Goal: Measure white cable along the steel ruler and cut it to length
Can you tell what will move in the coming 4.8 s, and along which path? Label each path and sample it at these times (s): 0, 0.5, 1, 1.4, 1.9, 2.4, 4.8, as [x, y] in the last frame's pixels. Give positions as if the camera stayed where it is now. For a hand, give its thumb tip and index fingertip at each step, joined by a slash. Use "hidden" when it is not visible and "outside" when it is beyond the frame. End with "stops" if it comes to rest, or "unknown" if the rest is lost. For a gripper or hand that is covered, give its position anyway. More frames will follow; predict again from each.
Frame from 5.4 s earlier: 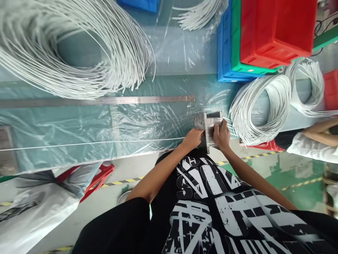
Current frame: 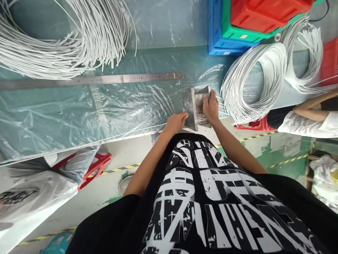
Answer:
metal stop block: [198, 107] [196, 108] [198, 107] [197, 110] [198, 110] [199, 110] [191, 113]
single white cable: [90, 144] [77, 130] [76, 139] [96, 138] [142, 131] [156, 130] [82, 137]
left hand: [186, 115]/[186, 118] [181, 114]/[180, 118] [187, 118]/[188, 120] [167, 127]/[169, 128] [157, 124]/[159, 125] [171, 124]/[176, 119] [182, 121]/[184, 121]
right hand: [205, 94]/[209, 88] [204, 94]/[209, 88] [204, 95]/[209, 88] [203, 96]/[209, 89] [204, 97]/[212, 88] [203, 99]/[212, 88] [186, 103]/[193, 95]

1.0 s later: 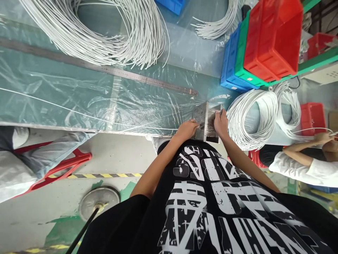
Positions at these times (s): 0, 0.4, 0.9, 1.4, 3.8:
single white cable: [84, 114] [103, 121] [148, 130] [163, 131] [92, 113]
left hand: [197, 126]/[197, 129] [175, 131]/[176, 133] [165, 127]/[166, 129] [180, 129]/[185, 126] [194, 127]/[195, 128]
right hand: [217, 110]/[220, 107] [216, 110]/[221, 107] [217, 112]/[224, 107] [216, 113]/[224, 107] [201, 112]/[207, 108]

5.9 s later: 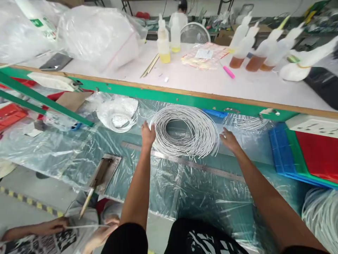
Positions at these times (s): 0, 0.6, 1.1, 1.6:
single white cable: [87, 226] [114, 225] outside outside
left hand: [153, 123]/[153, 123] [183, 233]/[176, 231] outside [250, 237]/[243, 241]
right hand: [221, 132]/[221, 128] [213, 192]/[210, 188] [272, 241]/[259, 234] [333, 241]/[316, 226]

